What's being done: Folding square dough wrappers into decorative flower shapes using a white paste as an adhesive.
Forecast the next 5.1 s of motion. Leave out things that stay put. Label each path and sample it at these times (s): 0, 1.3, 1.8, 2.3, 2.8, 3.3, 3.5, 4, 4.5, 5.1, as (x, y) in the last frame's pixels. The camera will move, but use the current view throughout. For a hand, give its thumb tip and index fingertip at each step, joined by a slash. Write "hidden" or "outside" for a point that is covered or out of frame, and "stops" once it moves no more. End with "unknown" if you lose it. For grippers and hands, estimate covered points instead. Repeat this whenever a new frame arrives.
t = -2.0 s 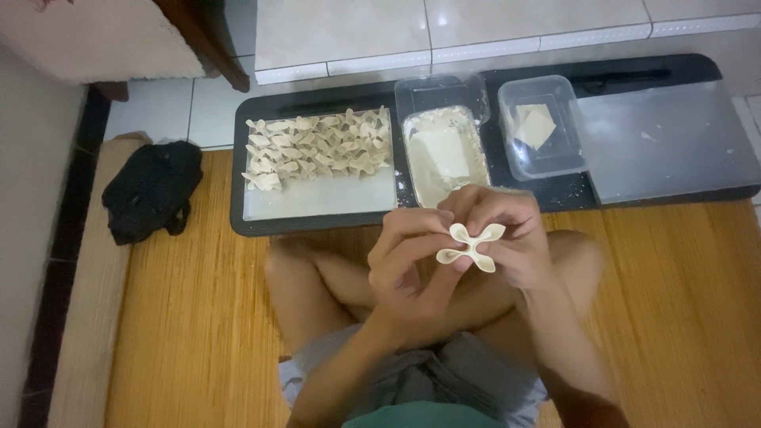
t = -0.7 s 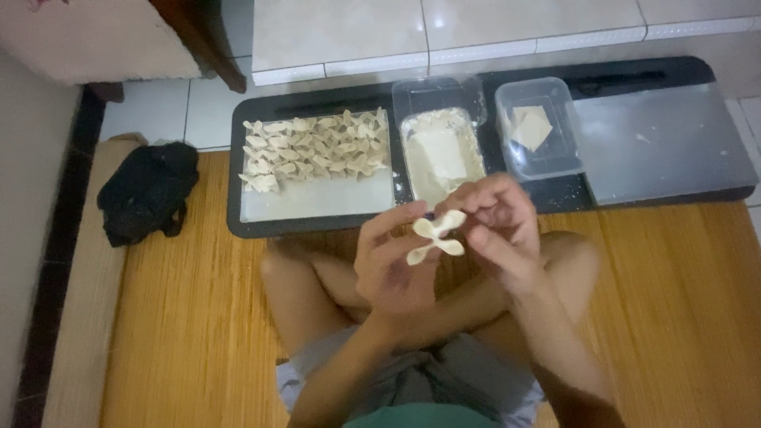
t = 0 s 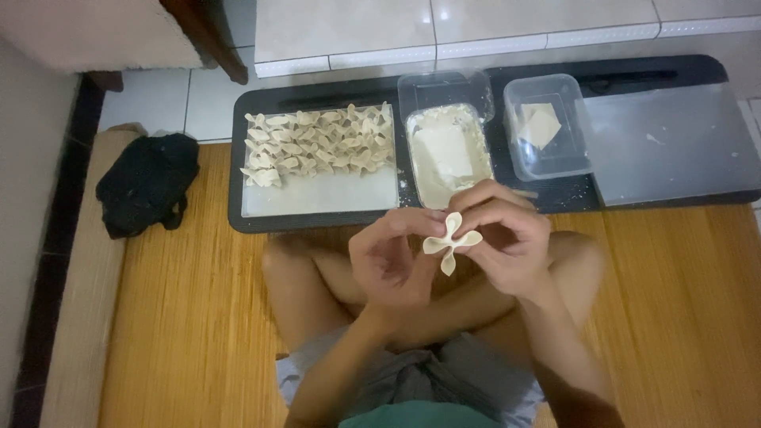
flower-shaped folded dough wrapper: (451, 243) (447, 242) (434, 233) (419, 236) (383, 232) (344, 230) (332, 226) (299, 188) (289, 179) (285, 173)
left hand: (445, 239)/(424, 226) (438, 242)/(420, 204) (426, 236)/(407, 208) (414, 235)/(398, 210) (386, 238)/(356, 214) (349, 231)/(324, 216) (342, 233)/(311, 217) (311, 246)/(307, 236) stops
right hand: (446, 244)/(454, 234) (447, 233)/(448, 223) (433, 232)/(435, 221) (418, 231)/(420, 225) (391, 231)/(390, 222) (354, 227)/(351, 223) (340, 226)/(333, 222) (305, 186)/(297, 182) (301, 187)/(296, 175) (298, 183)/(293, 173)

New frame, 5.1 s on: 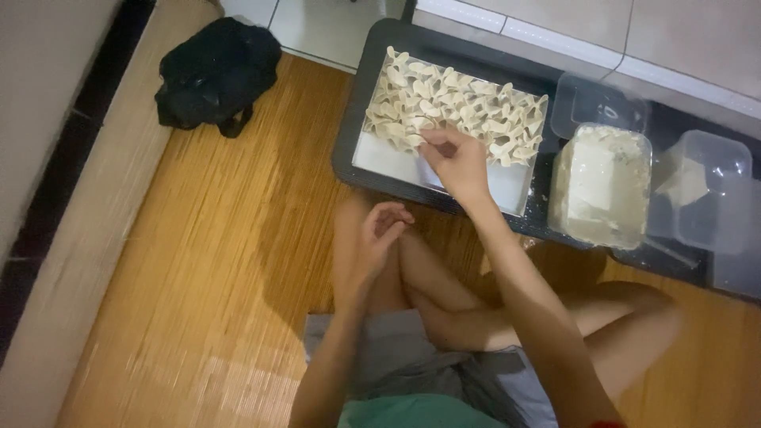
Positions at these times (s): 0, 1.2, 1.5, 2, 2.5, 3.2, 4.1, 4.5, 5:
clear plastic container lid: (712, 191) (712, 191) (712, 191) (695, 181) (688, 186) (695, 177) (753, 198) stops
left hand: (403, 220)/(401, 208) (427, 177)/(412, 150) (418, 174)/(413, 151) (456, 207)/(451, 190) (438, 179)/(433, 161) (637, 201)/(653, 190) (634, 190)/(673, 134) (650, 152)/(646, 148) (664, 160)/(694, 136)
right hand: (422, 146)/(420, 134) (739, 197)/(737, 189) (699, 199)/(717, 189) (670, 127)/(686, 119) (670, 134)/(686, 131) (716, 118)/(732, 115) outside stops

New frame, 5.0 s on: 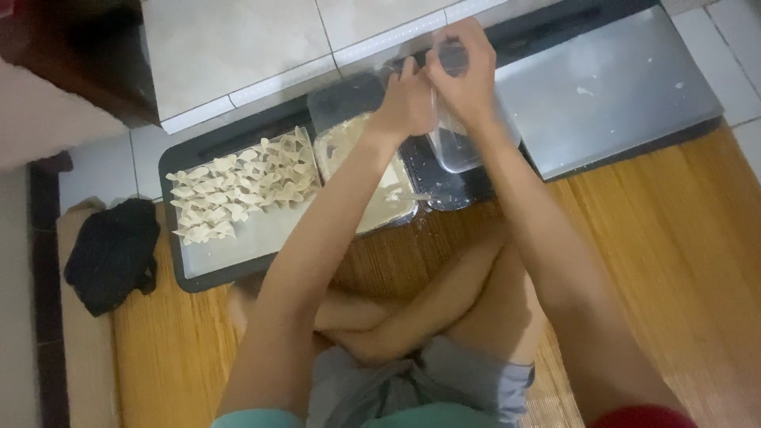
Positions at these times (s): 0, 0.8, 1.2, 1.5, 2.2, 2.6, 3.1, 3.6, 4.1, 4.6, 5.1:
square dough wrapper: hidden (309, 89) (293, 219) (313, 263) (318, 270) (278, 268) (332, 276) (344, 276) (328, 263) (326, 234) (329, 221)
metal fork: (415, 196) (415, 196) (415, 196) (415, 196) (415, 196) (415, 196) (413, 195) (392, 181) (413, 156) (418, 134) (431, 89)
clear plastic container lid: (471, 105) (466, 106) (464, 110) (461, 109) (454, 113) stops
left hand: (436, 100)/(445, 64) (293, 82)/(283, 80) (277, 219)/(271, 205) (307, 267)/(304, 246) (311, 275)/(303, 249) (273, 276)/(263, 249) (334, 273)/(329, 258) (340, 278)/(336, 253) (321, 272)/(318, 243) (314, 245)/(313, 214) (319, 233)/(319, 202)
right hand: (434, 48)/(434, 49) (406, 77)/(407, 74) (410, 73)/(398, 58) (393, 95)/(390, 61) (407, 82)/(397, 65) (468, 165)/(469, 158) (420, 191)/(416, 189) (398, 162)/(398, 178) (444, 133)/(432, 148) (463, 108)/(450, 118) (512, 57)/(492, 72)

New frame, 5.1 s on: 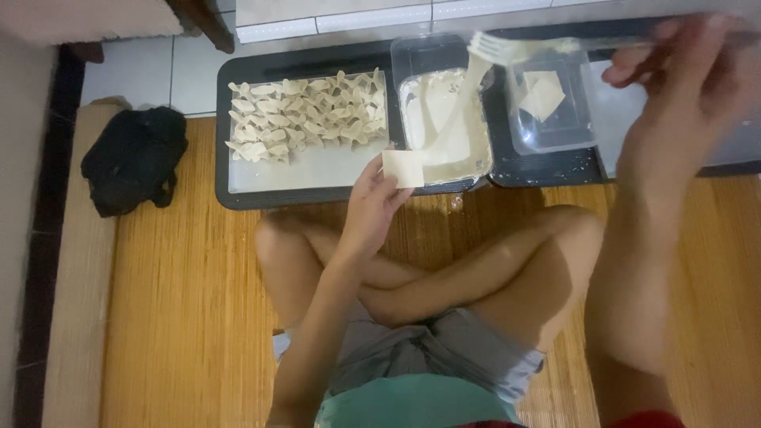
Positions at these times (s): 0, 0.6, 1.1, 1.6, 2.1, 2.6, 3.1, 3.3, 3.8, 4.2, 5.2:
square dough wrapper: (403, 169) (398, 164) (430, 146) (427, 159) (421, 161) (415, 164) (412, 162) (414, 162) (418, 163) (409, 160) (419, 161)
metal fork: (594, 45) hidden hidden (565, 98) (534, 120) (539, 127) (566, 120) (559, 124) (498, 151) (516, 144) (531, 151)
left hand: (395, 176)/(395, 149) (390, 171)/(383, 148) (389, 173)/(417, 150) (380, 153)/(416, 133) (371, 157)/(408, 136) (364, 159)/(401, 137) (366, 160)/(398, 136) (368, 161)/(399, 137) (357, 162)/(403, 142) (361, 162)/(391, 135) (401, 175)/(405, 139)
right hand: (720, 21)/(663, 42) outside/(691, 16) outside/(697, 29) (701, 63)/(633, 95) (656, 85)/(587, 117) (640, 101)/(590, 125) (671, 99)/(623, 125) (676, 102)/(609, 127) (574, 134)/(540, 147) (596, 134)/(563, 147) (608, 139)/(568, 153)

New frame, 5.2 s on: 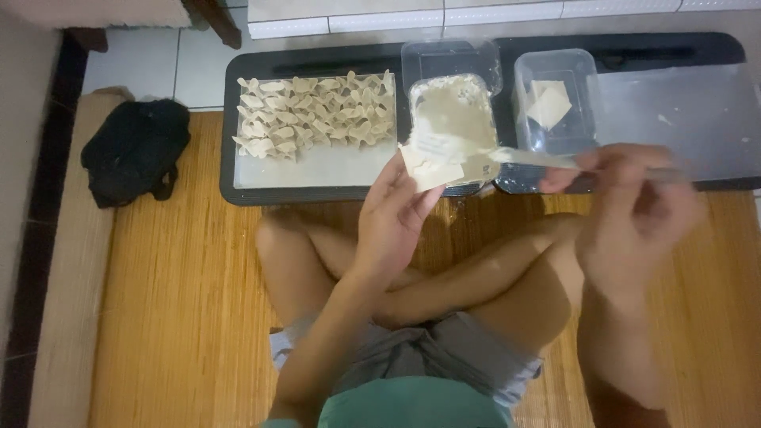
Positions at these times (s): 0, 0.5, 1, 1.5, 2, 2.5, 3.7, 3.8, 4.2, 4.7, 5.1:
square dough wrapper: (432, 165) (427, 162) (424, 160) (436, 167) (433, 169) (431, 172) (414, 171) (418, 172) (429, 175) (436, 171) (431, 169)
metal fork: (547, 160) (521, 162) (560, 145) (571, 146) (541, 165) (561, 163) (518, 169) (530, 162) (573, 126) (563, 154) (581, 148)
left hand: (414, 178)/(418, 143) (417, 186)/(413, 142) (412, 185)/(400, 141) (425, 191)/(417, 146) (423, 196)/(413, 147) (420, 199)/(411, 149) (414, 198)/(391, 156) (416, 196)/(395, 159) (429, 198)/(415, 159) (431, 193)/(417, 151) (429, 192)/(413, 150)
right hand: (626, 151)/(584, 164) (588, 157)/(560, 167) (647, 141)/(603, 153) (689, 147)/(634, 155) (634, 179)/(599, 173) (682, 155)/(638, 178) (604, 169)/(574, 175) (623, 154)/(587, 164) (708, 117)/(655, 135) (695, 145)/(649, 159) (715, 157)/(668, 159)

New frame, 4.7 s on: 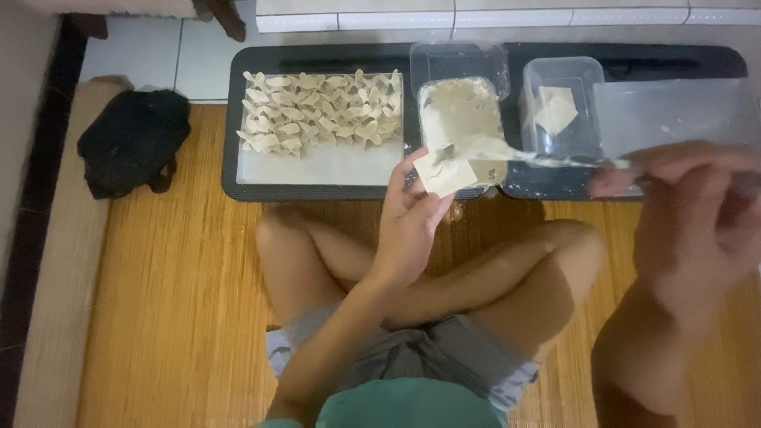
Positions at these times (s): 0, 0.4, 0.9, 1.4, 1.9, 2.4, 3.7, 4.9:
square dough wrapper: (445, 172) (440, 170) (412, 172) (415, 169) (413, 166) (416, 169) (409, 194) (433, 214)
metal fork: (577, 160) (593, 155) (544, 124) (519, 178) (528, 184) (561, 170) (498, 168) (501, 168)
left hand: (440, 194)/(427, 152) (438, 194)/(423, 150) (417, 201)/(390, 157) (420, 194)/(394, 150) (418, 193)/(392, 148) (420, 196)/(395, 149) (415, 222)/(386, 168) (427, 234)/(417, 186)
right hand: (712, 156)/(665, 168) (730, 169)/(681, 169) (621, 139)/(591, 141) (593, 185)/(568, 194) (623, 191)/(589, 194) (675, 185)/(645, 204) (518, 174)/(506, 176) (451, 225)/(461, 216)

